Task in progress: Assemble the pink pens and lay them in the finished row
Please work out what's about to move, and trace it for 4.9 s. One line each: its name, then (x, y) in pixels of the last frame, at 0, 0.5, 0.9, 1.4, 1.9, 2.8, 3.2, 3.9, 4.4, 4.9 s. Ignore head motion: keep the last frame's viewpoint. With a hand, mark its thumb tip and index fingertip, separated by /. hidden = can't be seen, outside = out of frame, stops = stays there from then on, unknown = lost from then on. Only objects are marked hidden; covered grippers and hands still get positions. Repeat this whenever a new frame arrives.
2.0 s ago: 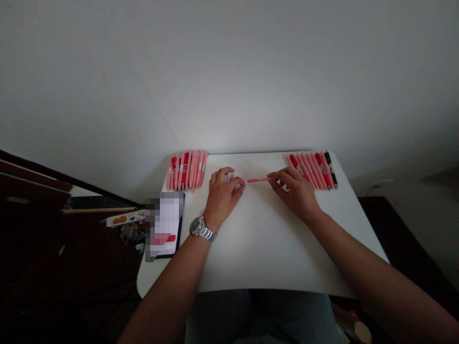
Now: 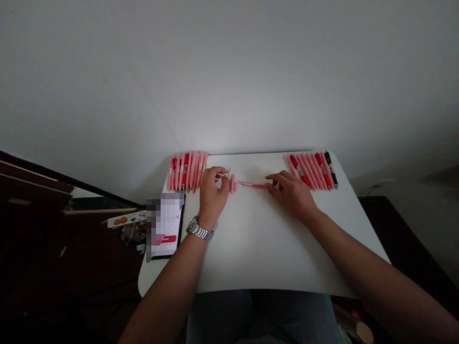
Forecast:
left hand: (224, 178)/(228, 173) (224, 178)/(229, 176) (224, 178)/(229, 176) (228, 180)/(233, 176) (234, 181)/(238, 177) (247, 185)/(249, 182) (242, 187)/(240, 182) (239, 189)/(240, 188) (240, 189)/(240, 188) (237, 180)/(238, 179)
right hand: (268, 185)/(266, 180) (272, 182)/(275, 186) (269, 183)/(270, 184) (265, 186)/(261, 179) (266, 185)/(263, 183) stops

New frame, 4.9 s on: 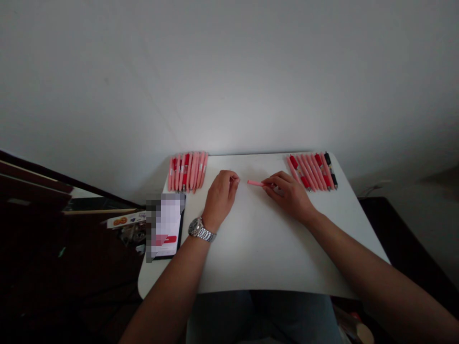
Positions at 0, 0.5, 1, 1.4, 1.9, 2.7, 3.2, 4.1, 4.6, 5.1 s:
left hand: (238, 180)/(239, 180) (242, 182)/(243, 181) (244, 183)/(245, 180) (245, 184)/(247, 181) (245, 184)/(247, 182) (245, 184)/(248, 181) (238, 181)/(241, 177) (235, 185)/(237, 179) stops

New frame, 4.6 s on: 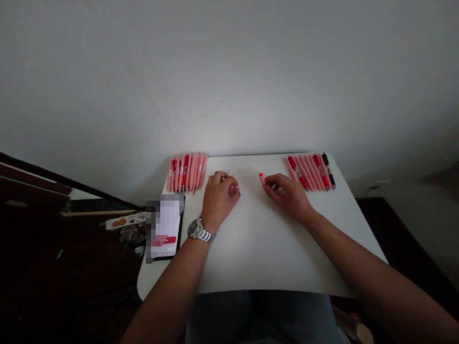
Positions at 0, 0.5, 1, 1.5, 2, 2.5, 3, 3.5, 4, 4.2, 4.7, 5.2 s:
small pink clicker piece: hidden hidden hidden (236, 181) (235, 181) (235, 178) (234, 176) (237, 176) (236, 175) (238, 177) (245, 179) (247, 183)
left hand: (236, 188)/(238, 185) (236, 189)/(237, 183) (236, 188)/(236, 183) (236, 187)/(236, 187) (239, 187)/(238, 187) (235, 178)/(235, 179) (234, 176)/(233, 177) (237, 177)/(240, 174) (236, 177)/(238, 169) (239, 177)/(236, 174) (245, 183)/(244, 180) (248, 184)/(246, 182)

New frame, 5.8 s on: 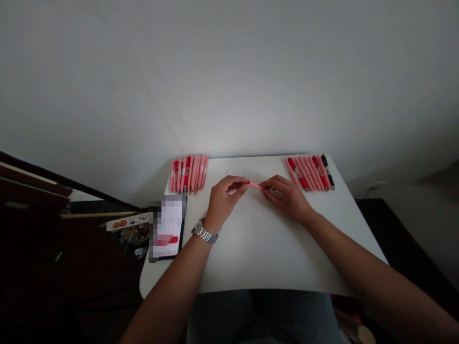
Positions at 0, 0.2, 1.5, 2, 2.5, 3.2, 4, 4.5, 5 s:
pink pen barrel: (258, 186) (259, 185) (274, 176) (270, 178) stops
left hand: (249, 185)/(249, 183) (246, 183)/(247, 182) (226, 175)/(229, 175) (226, 176)/(229, 176) (228, 176)/(231, 176) (229, 177)/(232, 176) (225, 177)/(228, 175) (226, 182)/(227, 182) (224, 183)/(225, 184)
right hand: (264, 191)/(259, 188) (264, 191)/(261, 188) (274, 182)/(280, 168) (270, 185)/(271, 173) (270, 184)/(279, 172) (271, 184)/(282, 171) (271, 186)/(278, 172) (270, 186)/(276, 170) (270, 186)/(274, 170)

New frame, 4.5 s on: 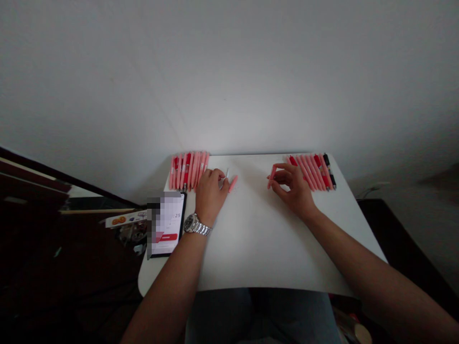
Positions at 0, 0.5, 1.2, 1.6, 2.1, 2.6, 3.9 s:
pink pen barrel: (272, 177) (271, 176) (271, 177) (269, 176) (264, 181) (260, 185) (258, 185)
white ink refill: (226, 177) (224, 176) (223, 177) (226, 178) (231, 177) (236, 173) (245, 178)
left hand: (226, 179)/(227, 179) (223, 180)/(224, 181) (224, 181)/(222, 184) (225, 174)/(225, 179) (231, 173)/(228, 178) (234, 173)/(231, 173) (250, 183)/(249, 179)
right hand: (270, 184)/(276, 168) (270, 184)/(275, 167) (270, 186)/(274, 168) (270, 186)/(270, 169) (267, 188)/(266, 181) (265, 190)/(261, 186) (263, 190)/(257, 186)

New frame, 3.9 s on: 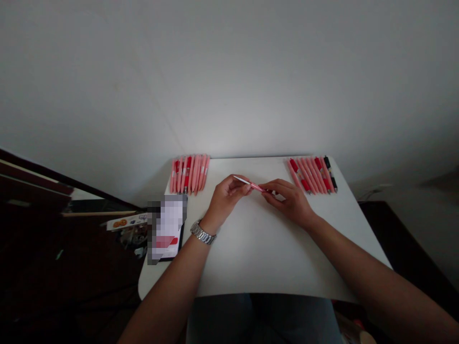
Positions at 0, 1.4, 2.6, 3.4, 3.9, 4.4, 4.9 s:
pink pen grip section: (235, 187) (235, 187) (235, 187) (240, 190) (254, 195) (265, 199) (265, 199)
left hand: (251, 186)/(250, 183) (245, 182)/(244, 181) (230, 183)/(233, 182) (232, 186)/(234, 187) (229, 181)/(231, 182) (227, 174)/(228, 169) (230, 174)/(229, 173)

